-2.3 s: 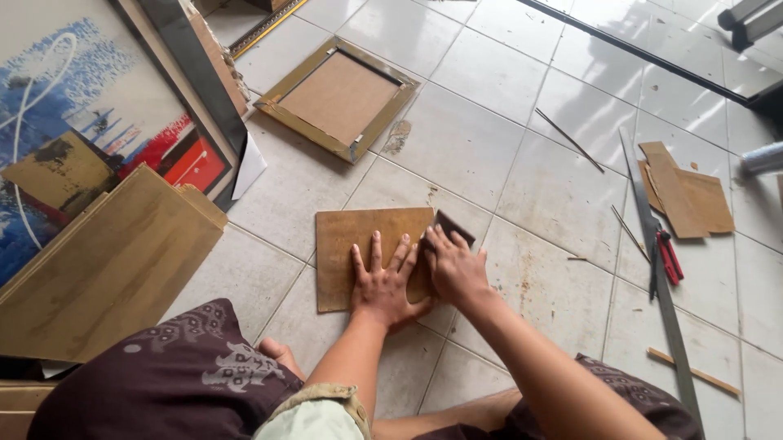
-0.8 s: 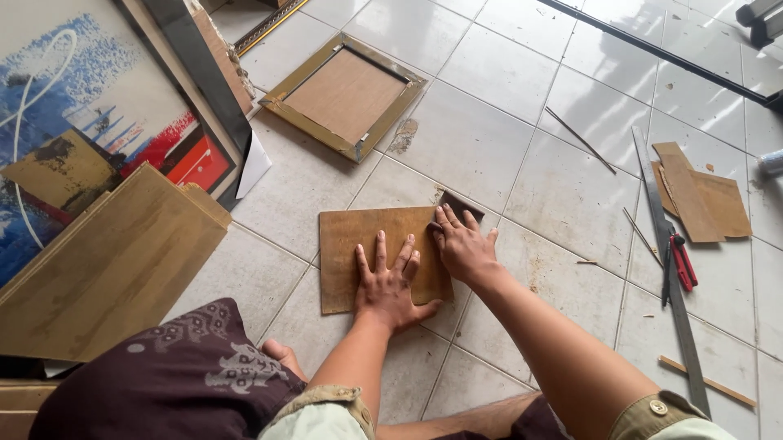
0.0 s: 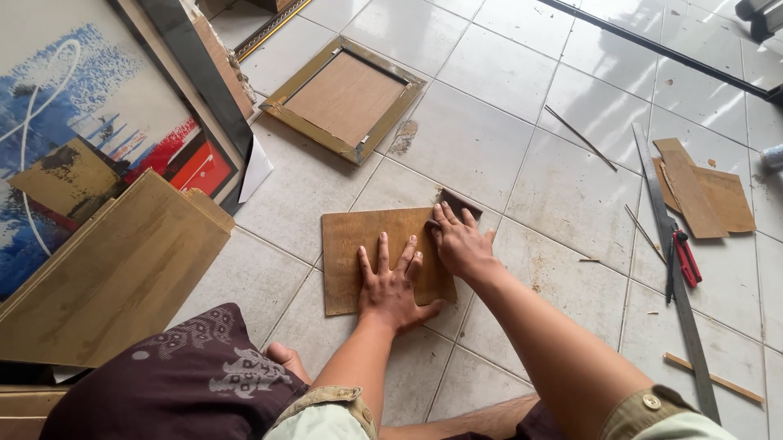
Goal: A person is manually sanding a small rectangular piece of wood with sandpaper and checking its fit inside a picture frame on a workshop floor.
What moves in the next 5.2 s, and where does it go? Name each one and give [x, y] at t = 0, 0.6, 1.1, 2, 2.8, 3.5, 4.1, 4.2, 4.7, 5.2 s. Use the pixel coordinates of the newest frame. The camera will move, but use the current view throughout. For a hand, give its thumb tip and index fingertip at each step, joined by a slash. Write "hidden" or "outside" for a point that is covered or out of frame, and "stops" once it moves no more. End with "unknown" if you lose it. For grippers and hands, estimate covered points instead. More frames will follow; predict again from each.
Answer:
dark folded sandpaper: [456, 211] [466, 248] [468, 258] [466, 243] [460, 208] [461, 215] [478, 296] [474, 279] [464, 220] [465, 232]
right hand: [436, 230]/[436, 208] [443, 268]/[445, 244] [449, 281]/[447, 256] [447, 266]/[446, 243] [438, 226]/[440, 206] [440, 231]/[439, 211] [457, 325]/[455, 297] [452, 303]/[452, 276] [441, 242]/[441, 220] [443, 251]/[444, 229]

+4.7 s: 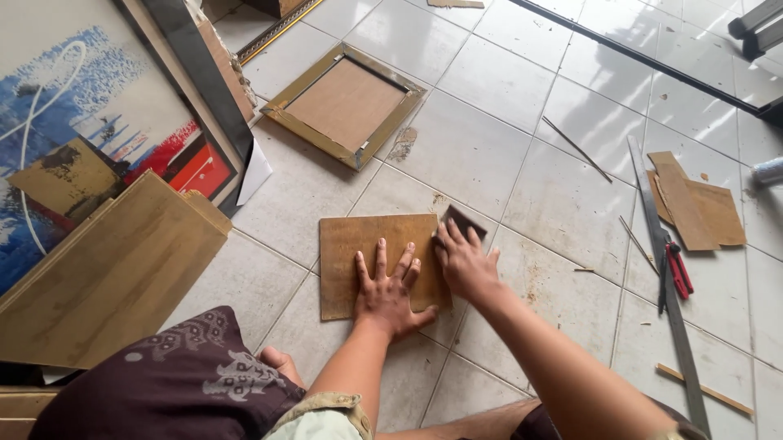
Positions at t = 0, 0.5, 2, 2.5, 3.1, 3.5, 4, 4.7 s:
small rectangular wooden board: [383, 265] [383, 267] [382, 267] [384, 261] [391, 269] [394, 273] [403, 264] [389, 260]
dark folded sandpaper: [462, 227] [464, 239] [472, 280] [458, 205] [504, 297] [513, 293] [479, 290] [458, 240]
left hand: [435, 312]/[415, 264] [434, 314]/[415, 265] [435, 313]/[415, 264] [436, 308]/[416, 260] [428, 323]/[424, 275] [440, 341]/[428, 286] [442, 333]/[424, 286] [422, 296]/[416, 265]
right hand: [440, 249]/[440, 227] [441, 258]/[442, 236] [451, 305]/[449, 280] [437, 221]/[436, 204] [498, 321]/[493, 298] [512, 299]/[508, 297] [473, 308]/[473, 284] [430, 264]/[435, 237]

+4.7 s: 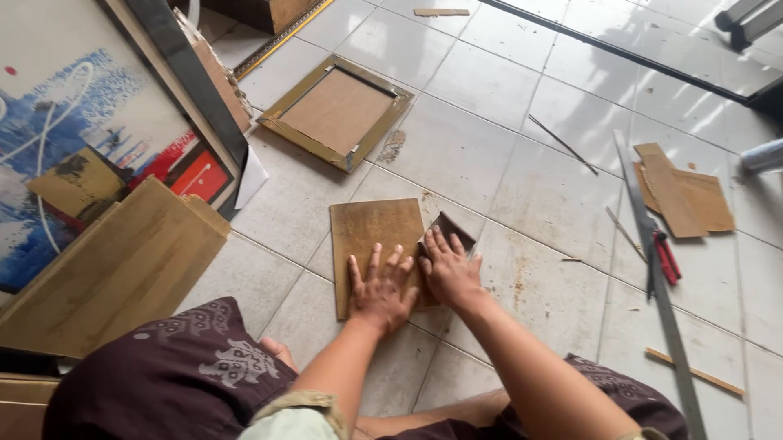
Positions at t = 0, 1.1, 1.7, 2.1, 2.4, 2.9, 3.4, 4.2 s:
dark folded sandpaper: [449, 236] [458, 287] [449, 233] [454, 263] [448, 207] [458, 286] [447, 202] [446, 203]
right hand: [422, 260]/[427, 234] [436, 317]/[441, 286] [426, 257]/[428, 232] [432, 282]/[435, 259] [423, 220]/[428, 204] [433, 313]/[440, 286] [426, 220]/[429, 200] [425, 219]/[428, 202]

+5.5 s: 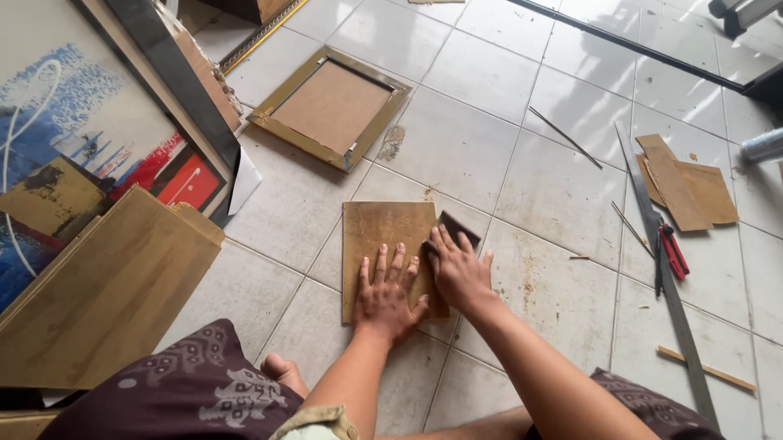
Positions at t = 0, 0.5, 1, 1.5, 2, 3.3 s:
dark folded sandpaper: [456, 233] [455, 251] [469, 299] [456, 270] [459, 258] [452, 203]
right hand: [433, 254]/[434, 232] [434, 277]/[435, 250] [446, 328]/[448, 298] [437, 292]/[437, 268] [440, 281]/[438, 255] [432, 219]/[433, 200]

